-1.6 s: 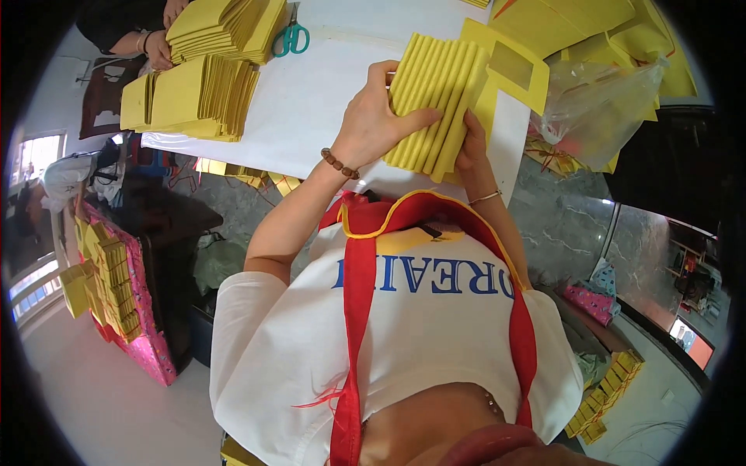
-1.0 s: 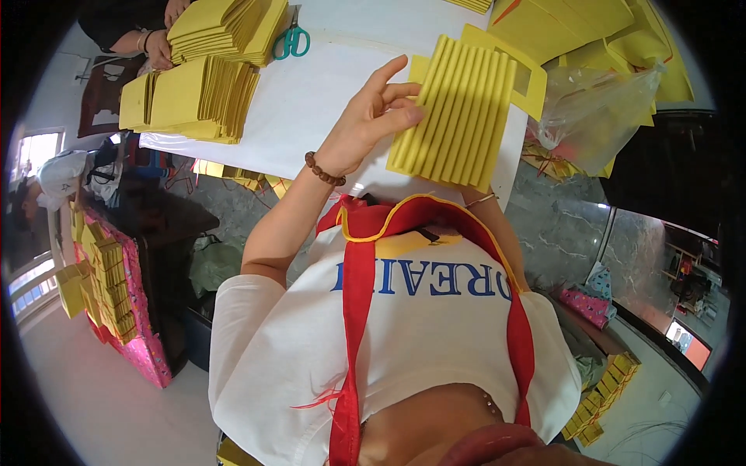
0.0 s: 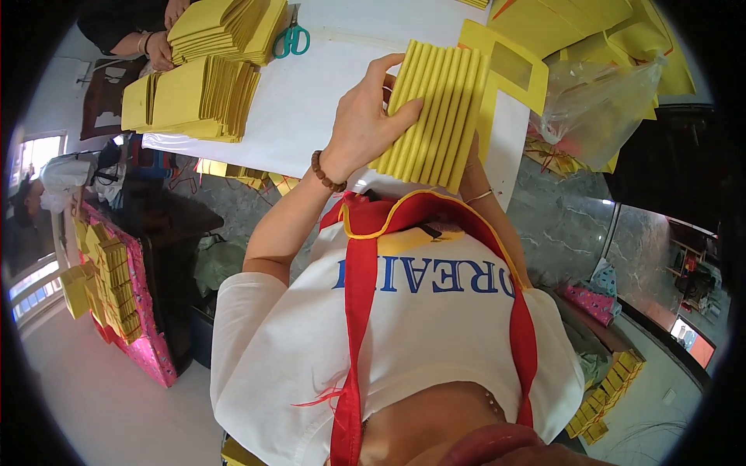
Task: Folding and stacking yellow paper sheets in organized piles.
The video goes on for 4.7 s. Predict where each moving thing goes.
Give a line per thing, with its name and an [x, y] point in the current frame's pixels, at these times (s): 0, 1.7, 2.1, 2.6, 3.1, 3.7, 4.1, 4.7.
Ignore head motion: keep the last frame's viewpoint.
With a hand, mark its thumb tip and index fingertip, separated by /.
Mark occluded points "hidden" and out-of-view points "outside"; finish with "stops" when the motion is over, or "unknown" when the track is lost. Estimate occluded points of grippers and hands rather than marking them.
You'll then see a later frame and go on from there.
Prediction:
stack of folded yellow papers: [434, 114] [378, 67] outside outside outside outside outside hidden
pile of yellow sheets with silver squares: [485, 122] [485, 122] [485, 122] [485, 122] [485, 122] [485, 122] [485, 122] [466, 116]
left hand: [418, 104]/[401, 59] [354, 62]/[336, 51] outside outside outside outside [378, 13]/[387, 16] [385, 102]/[394, 99]
right hand: [457, 110]/[425, 101] [411, 63]/[402, 55] [507, 111]/[509, 101] [498, 162]/[509, 151] [497, 161]/[505, 151] [499, 159]/[505, 151] [498, 158]/[504, 151] [491, 140]/[483, 128]

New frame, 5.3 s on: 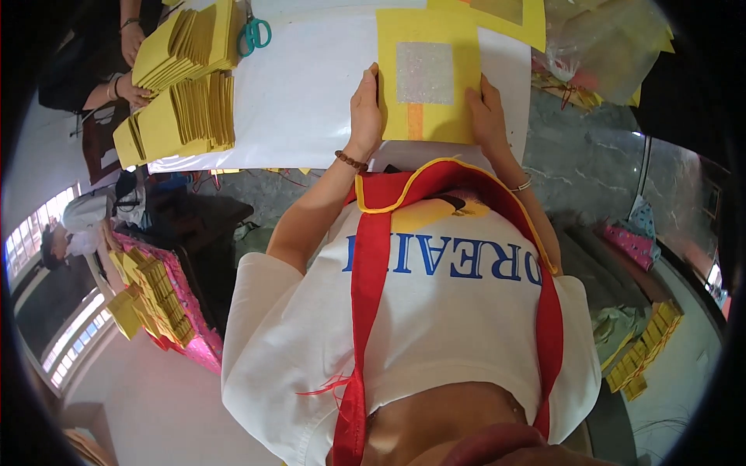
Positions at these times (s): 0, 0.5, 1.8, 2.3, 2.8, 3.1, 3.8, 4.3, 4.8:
left hand: [369, 74]/[380, 67] [362, 88]/[365, 71] [408, 131]/[413, 120] [406, 119]/[406, 113] [405, 118]/[405, 115] [403, 119]/[406, 115] [409, 136]/[430, 122] [412, 125]/[421, 118] [388, 109]/[401, 85]
right hand: [467, 90]/[473, 72] [485, 100]/[493, 77] [459, 136]/[459, 118] [460, 131]/[463, 113] [461, 129]/[466, 112] [462, 126]/[467, 112] [467, 110]/[466, 99] stops

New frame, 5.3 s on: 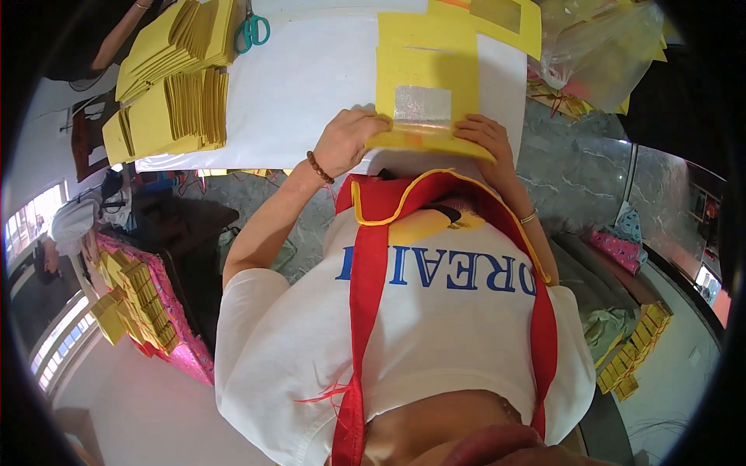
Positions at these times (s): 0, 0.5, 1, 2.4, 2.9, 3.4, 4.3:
yellow paper with silver square: [424, 105] [427, 79] [428, 75] [429, 75] [315, 35] [320, 45] [317, 50]
left hand: [375, 137]/[388, 125] [386, 81]/[375, 95] [386, 74]/[378, 81] [422, 114]/[438, 86] [308, 58]/[319, 35] [328, 64]/[329, 47] [400, 123]/[399, 121]
right hand: [465, 148]/[459, 132] [466, 104]/[477, 85] [461, 97]/[472, 80] [476, 114]/[468, 97] [494, 119]/[485, 106] [459, 121]/[459, 104] [479, 102]/[463, 105]

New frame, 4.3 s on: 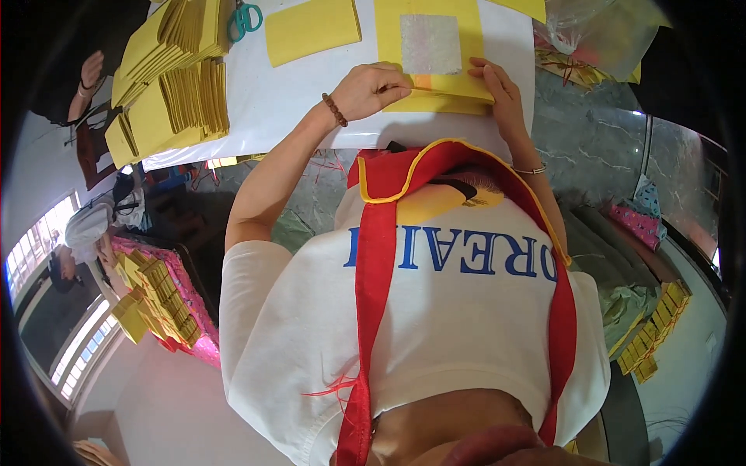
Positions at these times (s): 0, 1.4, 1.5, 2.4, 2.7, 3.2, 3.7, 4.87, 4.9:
yellow paper with silver square: [430, 45] [433, 76] [430, 68] [430, 57] [429, 56] [429, 54] [314, 9] [314, 25] [312, 25]
left hand: [406, 92]/[404, 91] [380, 105]/[403, 94] [386, 96]/[391, 87] [391, 60]/[369, 34] [435, 111]/[444, 68] [435, 94]/[449, 65] [312, 30]/[320, 1] [329, 44]/[324, 26] [329, 42]/[323, 25]
right hand: [487, 68]/[471, 72] [475, 113]/[471, 90] [471, 112]/[466, 89] [465, 71]/[473, 52] [464, 69]/[471, 52] [458, 104]/[458, 80] [504, 81]/[495, 68] [455, 93]/[453, 73] [452, 94]/[450, 74]

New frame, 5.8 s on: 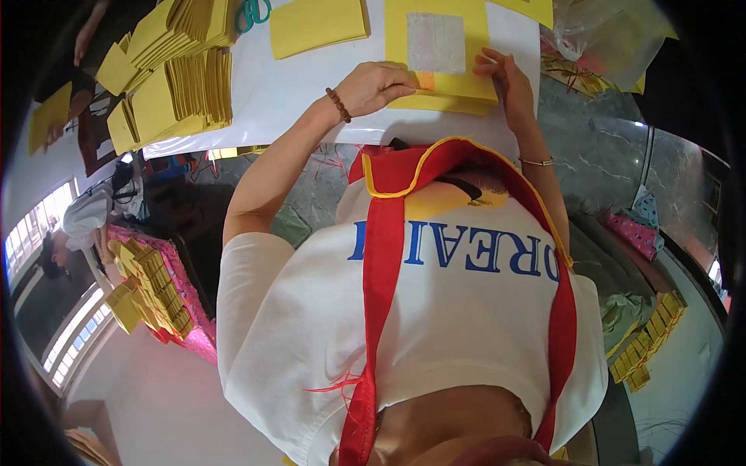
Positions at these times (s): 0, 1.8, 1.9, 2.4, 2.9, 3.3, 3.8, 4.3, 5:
yellow paper with silver square: [436, 44] [437, 41] [444, 69] [441, 57] [439, 53] [438, 54] [440, 54] [420, 0] [317, 19]
left hand: [411, 92]/[413, 87] [385, 78]/[406, 55] [383, 92]/[409, 75] [397, 66]/[393, 68] [392, 55]/[383, 42] [447, 82]/[451, 53] [450, 90]/[449, 51] [389, 29]/outside [315, 41]/[321, 16]
right hand: [511, 56]/[478, 57] [480, 86]/[479, 67] [484, 96]/[484, 76] [475, 74]/[483, 55] [472, 68]/[481, 50] [471, 68]/[481, 49] [455, 111]/[461, 80] [524, 84]/[520, 63] [499, 88]/[494, 77]

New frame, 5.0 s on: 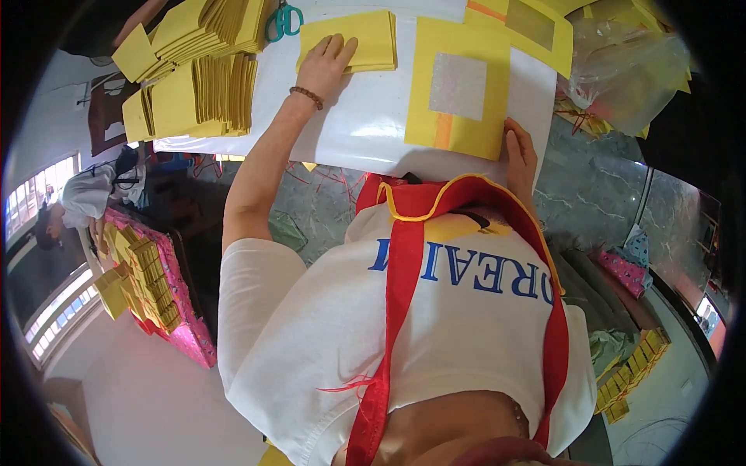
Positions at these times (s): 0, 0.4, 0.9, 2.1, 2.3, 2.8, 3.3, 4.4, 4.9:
yellow paper with silver square: [458, 86] [458, 86] [458, 86] [461, 87] [459, 87] [459, 88] [459, 88] [460, 80] [457, 124]
left hand: [342, 63]/[352, 39] [343, 72]/[352, 39] [423, 138]/[439, 102] [430, 118]/[426, 120] [428, 112]/[426, 115] [426, 126]/[429, 121] [426, 144]/[453, 131] [416, 119]/[429, 94] [404, 147]/[424, 141]
right hand: [511, 134]/[507, 121] [500, 134]/[506, 114] [488, 137]/[495, 118] [505, 136]/[498, 122] [489, 140]/[492, 122] [487, 139]/[493, 120] [485, 133]/[493, 118] [493, 124]/[499, 113] [488, 164]/[490, 139]

